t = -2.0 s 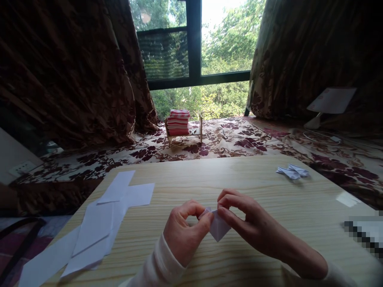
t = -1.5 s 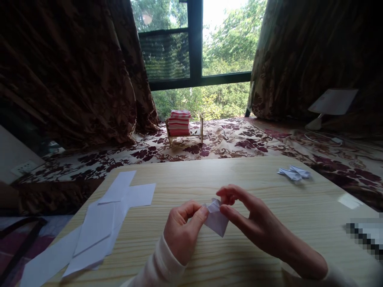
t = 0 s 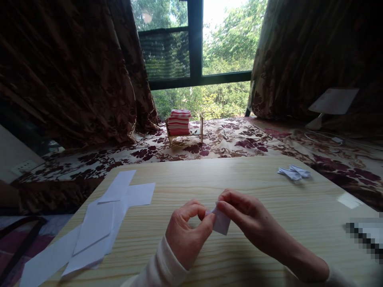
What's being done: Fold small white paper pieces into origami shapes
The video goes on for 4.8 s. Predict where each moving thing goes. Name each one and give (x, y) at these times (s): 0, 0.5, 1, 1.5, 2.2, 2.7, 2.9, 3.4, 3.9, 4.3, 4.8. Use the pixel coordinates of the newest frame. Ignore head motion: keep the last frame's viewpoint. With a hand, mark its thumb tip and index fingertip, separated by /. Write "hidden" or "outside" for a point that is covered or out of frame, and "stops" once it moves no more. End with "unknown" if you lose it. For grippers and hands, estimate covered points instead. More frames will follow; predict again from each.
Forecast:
folded white origami piece: (220, 221) (219, 226) (206, 202) (210, 205) (210, 204) (204, 196) (205, 195) (210, 201) (209, 198) (208, 207) (209, 204)
left hand: (212, 214)/(213, 228) (210, 216)/(207, 233) (199, 203)/(201, 216) (210, 208)/(213, 219) (214, 213)/(215, 223) (206, 206)/(208, 214) (207, 205)/(210, 212) (212, 209)/(215, 218) (210, 206)/(213, 213) (213, 205)/(222, 207) (214, 208)/(221, 211)
right hand: (218, 203)/(220, 215) (217, 203)/(217, 215) (219, 215)/(205, 212) (219, 211)/(214, 213) (218, 208)/(215, 212) (222, 199)/(224, 212) (213, 204)/(213, 213) (223, 203)/(219, 208) (224, 203)/(217, 203) (221, 206)/(217, 213) (222, 201)/(221, 210)

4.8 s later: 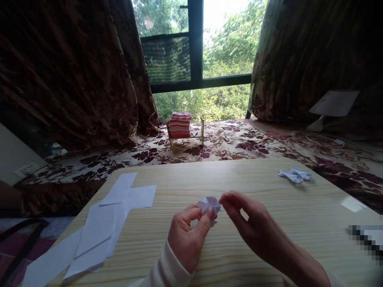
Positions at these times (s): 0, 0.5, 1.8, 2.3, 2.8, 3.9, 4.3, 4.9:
folded white origami piece: (210, 206) (209, 206) (210, 218) (213, 220) (211, 225) (211, 229) (212, 225) (212, 216)
left hand: (215, 211)/(222, 214) (217, 214)/(222, 213) (213, 210)/(213, 216) (218, 215)/(217, 220) (215, 211)/(217, 223) (217, 213)/(219, 224) (214, 214)/(219, 223) (205, 202)/(209, 205)
right hand: (223, 204)/(222, 213) (215, 208)/(217, 219) (219, 207)/(219, 207) (222, 207)/(217, 209) (220, 212)/(214, 214) (220, 216)/(214, 223) (217, 212)/(221, 225) (218, 201)/(221, 214)

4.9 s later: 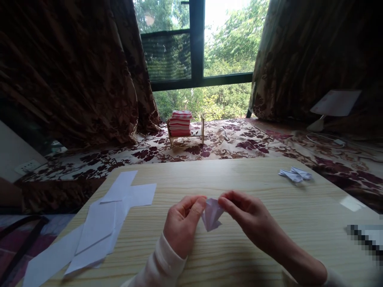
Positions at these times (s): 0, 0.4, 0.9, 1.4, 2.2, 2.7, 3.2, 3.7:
folded white origami piece: (211, 214) (209, 193) (214, 210) (214, 208) (217, 210) (216, 217) (205, 207) (217, 214)
left hand: (205, 200)/(208, 203) (202, 198)/(202, 198) (204, 203)/(208, 214) (206, 203)/(207, 215) (216, 216)/(220, 208) (208, 209)/(211, 219) (194, 197)/(196, 204) (205, 203)/(206, 207)
right hand: (218, 199)/(221, 212) (220, 196)/(221, 208) (220, 199)/(222, 213) (220, 200)/(222, 213) (222, 204)/(222, 213) (220, 203)/(221, 214) (230, 215)/(225, 218) (240, 215)/(227, 228)

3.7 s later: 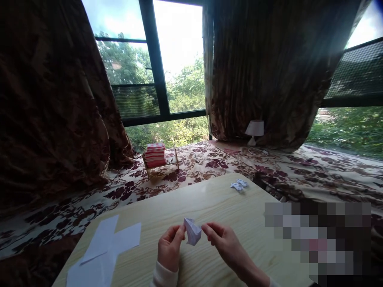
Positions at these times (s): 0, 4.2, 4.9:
folded white origami piece: (193, 231) (230, 190) (230, 190)
rectangular white paper sheet: (101, 238) (145, 220) (192, 230)
left hand: (184, 225)/(186, 229) (136, 234)/(140, 232) (186, 237)/(185, 230)
right hand: (202, 226)/(199, 238) (208, 238)/(200, 218) (193, 232)/(189, 226)

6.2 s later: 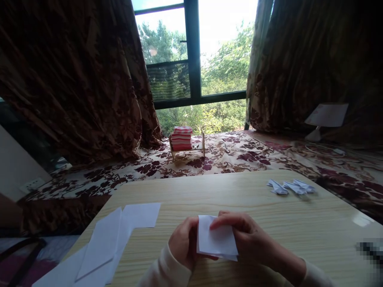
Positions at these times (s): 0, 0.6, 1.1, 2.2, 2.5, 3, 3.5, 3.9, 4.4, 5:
rectangular white paper sheet: (215, 238) (210, 224) (218, 233) (217, 230) (218, 231) (221, 232) (223, 233) (225, 234) (227, 237) (228, 243)
left hand: (204, 217)/(214, 225) (205, 213)/(208, 214) (212, 221)/(211, 222) (211, 224)/(213, 227) (214, 225)/(215, 228) (217, 226)/(216, 233) (217, 228)/(219, 235) (219, 230)/(221, 239) (221, 228)/(224, 243) (214, 222)/(215, 249)
right hand: (218, 231)/(211, 233) (219, 209)/(209, 216) (216, 223)/(221, 228) (221, 219)/(221, 209) (223, 217)/(220, 210) (224, 215)/(221, 214) (223, 215)/(223, 217) (224, 212)/(223, 213) (222, 217)/(221, 222) (220, 215)/(225, 228)

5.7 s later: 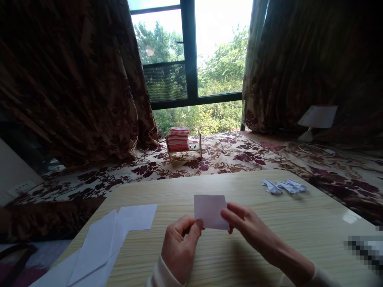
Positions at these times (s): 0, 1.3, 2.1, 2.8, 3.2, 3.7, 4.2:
rectangular white paper sheet: (211, 211) (213, 202) (213, 224) (210, 232) (211, 231) (212, 231) (210, 221)
left hand: (203, 219)/(205, 235) (212, 214)/(212, 226) (213, 226)/(216, 237) (211, 224)/(214, 238) (210, 226)/(215, 237) (211, 226)/(215, 236) (207, 222)/(210, 227)
right hand: (218, 208)/(219, 222) (215, 212)/(216, 223) (216, 228)/(207, 226) (219, 232)/(206, 230) (220, 230)/(206, 230) (221, 230)/(206, 231) (222, 207)/(217, 221)

